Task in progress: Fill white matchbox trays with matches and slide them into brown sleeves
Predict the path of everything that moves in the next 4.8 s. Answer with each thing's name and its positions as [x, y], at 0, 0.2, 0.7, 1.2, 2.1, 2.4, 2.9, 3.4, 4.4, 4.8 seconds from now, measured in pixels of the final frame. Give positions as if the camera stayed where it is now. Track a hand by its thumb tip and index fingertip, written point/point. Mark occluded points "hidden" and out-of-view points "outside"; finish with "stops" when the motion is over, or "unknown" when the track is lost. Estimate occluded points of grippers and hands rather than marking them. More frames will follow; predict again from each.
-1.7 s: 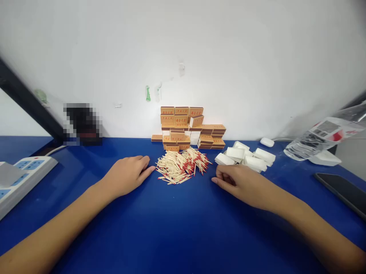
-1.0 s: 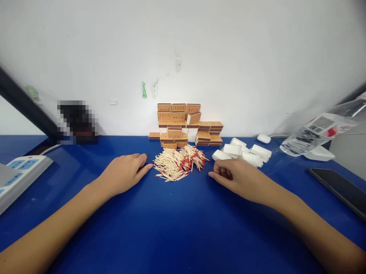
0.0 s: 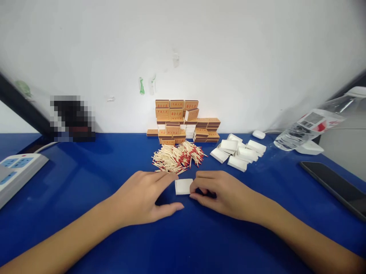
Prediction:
bunch of red-tipped matches: hidden hidden hidden [188, 142] [182, 185] stops
left hand: [180, 204]/[179, 179] [178, 199]/[179, 176] [178, 200]/[176, 187] [178, 199]/[176, 187] [177, 193]/[176, 177] [180, 190]/[173, 184] [177, 188]/[177, 186] [172, 186]/[178, 189] [168, 186]/[167, 191] [169, 185]/[170, 187]
right hand: [194, 194]/[194, 198] [194, 180]/[194, 182] [190, 148]/[195, 149] [192, 145]/[201, 145] [191, 179]/[194, 180] [190, 192]/[188, 178] [184, 200]/[186, 187] [183, 198]/[185, 185] [184, 198]/[186, 186] [183, 198]/[188, 188]

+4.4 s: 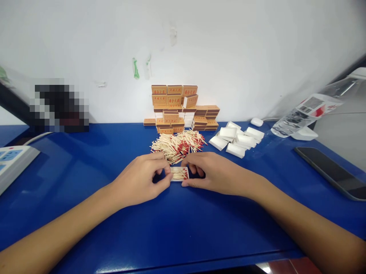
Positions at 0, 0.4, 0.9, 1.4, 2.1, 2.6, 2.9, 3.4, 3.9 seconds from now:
left hand: [168, 174]/[167, 179] [169, 173]/[170, 175] [170, 173]/[170, 176] [172, 171]/[170, 176] [164, 175]/[167, 176] [166, 177]/[169, 181] [169, 176]/[171, 180] [175, 181]/[173, 175] [174, 185]/[171, 168]
right hand: [184, 184]/[185, 174] [183, 185]/[188, 175] [183, 169]/[186, 171] [184, 173]/[185, 177] [183, 183]/[177, 165] [184, 184]/[181, 174] [184, 183]/[181, 174] [183, 184]/[182, 174] [187, 161]/[184, 160]

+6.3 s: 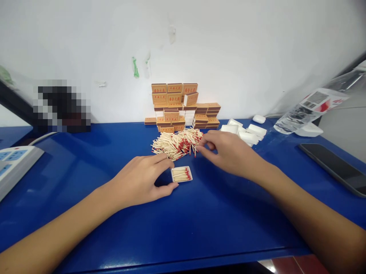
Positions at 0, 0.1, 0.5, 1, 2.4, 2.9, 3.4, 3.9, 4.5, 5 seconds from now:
right hand: [199, 148]/[202, 153] [203, 148]/[204, 152] [198, 149]/[204, 154] [202, 152]/[205, 155] [197, 152]/[201, 155] [196, 150]/[199, 155] [188, 172]/[193, 174] [188, 156]/[187, 158] [189, 167]/[191, 171] [187, 172]/[189, 176]

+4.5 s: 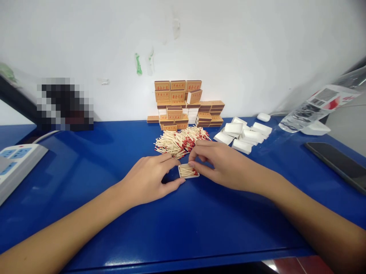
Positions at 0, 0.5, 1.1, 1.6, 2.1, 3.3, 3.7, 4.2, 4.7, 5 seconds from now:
small bunch of red-tipped matches: hidden hidden hidden hidden [205, 137] [196, 150] [187, 170] stops
right hand: [193, 165]/[195, 169] [191, 170]/[193, 174] [203, 143]/[208, 150] [204, 148]/[206, 151] [206, 138]/[210, 143] [201, 155]/[205, 157] [191, 172]/[193, 170] [190, 169]/[193, 172] [201, 171]/[202, 172] [196, 168]/[200, 171]

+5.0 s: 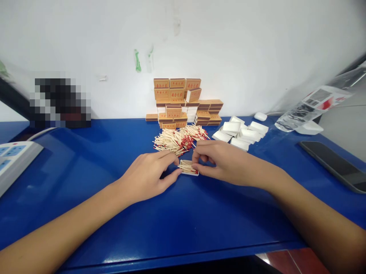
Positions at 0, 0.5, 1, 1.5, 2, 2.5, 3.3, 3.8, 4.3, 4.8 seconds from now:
left hand: [179, 170]/[176, 168] [179, 170]/[180, 171] [182, 174]/[184, 175] [180, 172]/[182, 173] [181, 172]/[182, 173] [183, 177]/[187, 172] [180, 169]/[182, 172] [183, 173]/[184, 174] [181, 168]/[181, 165] [176, 164]/[178, 165]
right hand: [195, 166]/[199, 168] [193, 166]/[198, 168] [196, 160]/[199, 164] [197, 162]/[201, 165] [197, 165]/[201, 167] [195, 170]/[197, 161] [197, 176]/[198, 164] stops

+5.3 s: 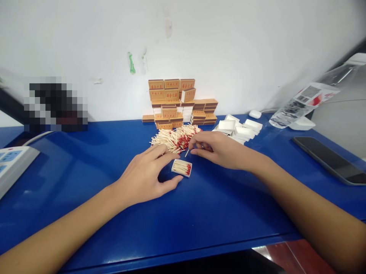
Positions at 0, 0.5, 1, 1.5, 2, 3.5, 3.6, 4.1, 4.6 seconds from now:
left hand: [180, 175]/[181, 158] [180, 176]/[177, 164] [181, 177]/[180, 167] [181, 174]/[181, 161] [180, 175]/[179, 163] [181, 176]/[180, 167] stops
right hand: [192, 152]/[192, 153] [189, 155]/[194, 157] [191, 158]/[195, 161] [205, 139]/[208, 141] [199, 146]/[202, 149] [197, 138]/[201, 141] [197, 139]/[201, 139] [198, 141]/[200, 142] [203, 144]/[208, 147]

